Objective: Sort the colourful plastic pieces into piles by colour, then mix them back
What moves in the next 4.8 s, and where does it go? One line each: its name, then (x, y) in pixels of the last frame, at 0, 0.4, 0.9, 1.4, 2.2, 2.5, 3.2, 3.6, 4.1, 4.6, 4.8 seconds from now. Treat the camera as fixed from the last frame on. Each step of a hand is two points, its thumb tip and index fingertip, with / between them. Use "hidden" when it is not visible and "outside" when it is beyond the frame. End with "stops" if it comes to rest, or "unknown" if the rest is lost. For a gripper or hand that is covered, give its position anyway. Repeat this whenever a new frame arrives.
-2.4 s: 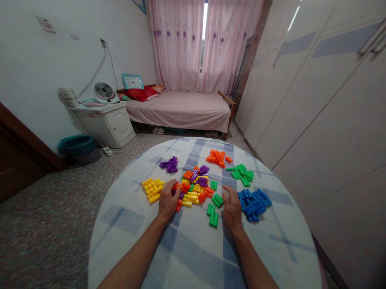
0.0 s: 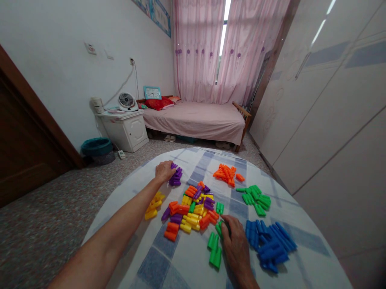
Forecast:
purple plastic piece: (206, 189) (206, 189) (206, 189) (206, 191) (170, 171) hidden hidden hidden hidden hidden hidden
purple plastic piece: hidden hidden hidden hidden (208, 189) (208, 189) (205, 177) (167, 171) hidden hidden hidden
left hand: (176, 168)/(174, 165) (178, 171)/(177, 169) (200, 198)/(201, 190) (200, 192)/(204, 188) (169, 171)/(172, 170) (197, 182)/(202, 178) (204, 181)/(206, 174) (168, 170)/(167, 171) (176, 183)/(178, 178) (187, 221)/(181, 203) (191, 216)/(186, 200)

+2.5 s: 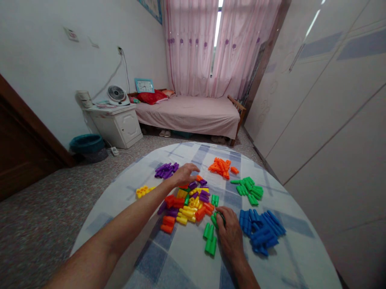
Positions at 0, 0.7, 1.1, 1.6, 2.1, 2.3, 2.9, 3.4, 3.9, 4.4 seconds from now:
purple plastic piece: (203, 182) (200, 170) (162, 166) hidden hidden hidden hidden hidden hidden hidden
left hand: (193, 176)/(197, 172) (199, 175)/(202, 168) (163, 165)/(162, 166) (171, 177)/(173, 173) (183, 214)/(177, 197) (187, 209)/(182, 194) (177, 183)/(176, 175) (178, 182)/(179, 179) (196, 188)/(199, 185) (196, 212)/(196, 203)

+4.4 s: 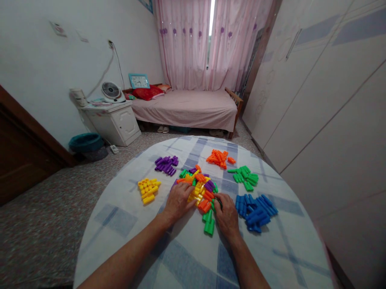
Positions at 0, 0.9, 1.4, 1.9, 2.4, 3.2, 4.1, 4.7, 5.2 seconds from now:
yellow plastic piece: hidden (195, 178) (195, 178) (195, 178) (179, 177) (136, 185) hidden hidden hidden
bunch of yellow plastic pieces: hidden (193, 199) (193, 199) (193, 199) (193, 199) (193, 199) (193, 199) (133, 193) (133, 192)
left hand: (195, 199)/(195, 191) (151, 182)/(150, 179) (140, 186)/(139, 184) (188, 182)/(191, 177) (186, 176)/(186, 174) (147, 183)/(149, 180) (193, 203)/(196, 194) (138, 193)/(135, 184) (135, 191)/(132, 187)

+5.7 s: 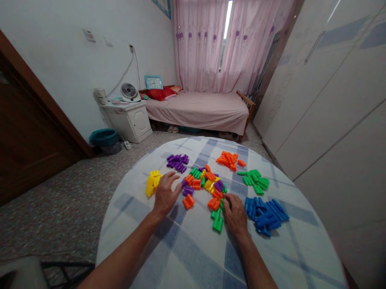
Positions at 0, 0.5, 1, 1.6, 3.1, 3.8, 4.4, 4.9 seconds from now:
yellow plastic piece: (209, 185) (209, 184) (170, 172) (168, 175) stops
orange plastic piece: hidden hidden hidden hidden (224, 175) (222, 153) (211, 151) (211, 151)
orange plastic piece: hidden hidden hidden hidden (209, 175) (209, 175) (208, 173) (231, 156)
left hand: (179, 184)/(179, 178) (209, 184)/(210, 179) (171, 173)/(171, 171) (183, 179)/(184, 174) (193, 180)/(197, 181) stops
right hand: (225, 200)/(222, 197) (225, 200)/(222, 197) (225, 200)/(222, 197) (225, 200)/(222, 197) (228, 181)/(226, 177) (226, 153)/(225, 152) (208, 175)/(208, 167) (226, 158)/(227, 156)

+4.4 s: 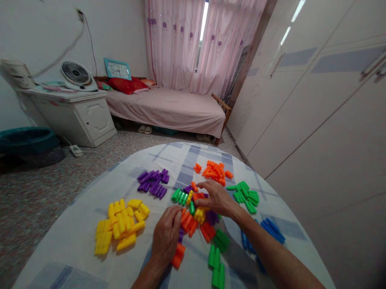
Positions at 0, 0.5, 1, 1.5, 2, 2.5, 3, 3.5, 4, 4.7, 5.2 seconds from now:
orange plastic piece: (198, 197) (222, 172) (222, 168) hidden hidden hidden hidden hidden hidden hidden hidden
orange plastic piece: (194, 186) (194, 186) (194, 186) (194, 184) (206, 167) hidden hidden hidden hidden hidden hidden
right hand: (198, 200)/(197, 187) (217, 175)/(218, 171) (223, 165)/(222, 167) (194, 189)/(190, 182) (208, 169)/(204, 166) (193, 189)/(190, 182) (204, 199)/(199, 192) (205, 196)/(204, 192) (206, 196)/(204, 196) (206, 207)/(203, 199) (222, 240)/(220, 224)

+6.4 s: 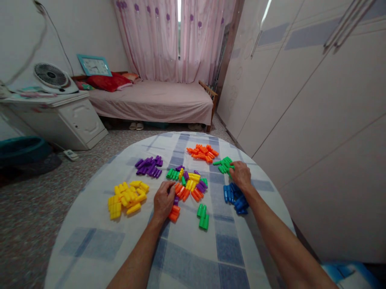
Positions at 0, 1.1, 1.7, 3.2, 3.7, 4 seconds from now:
green plastic piece: (204, 182) (230, 164) hidden hidden hidden hidden
right hand: (231, 169)/(229, 166) (231, 162)/(232, 159) (203, 231)/(195, 212) (173, 178)/(171, 170) (176, 175)/(171, 171) (172, 181)/(168, 173)

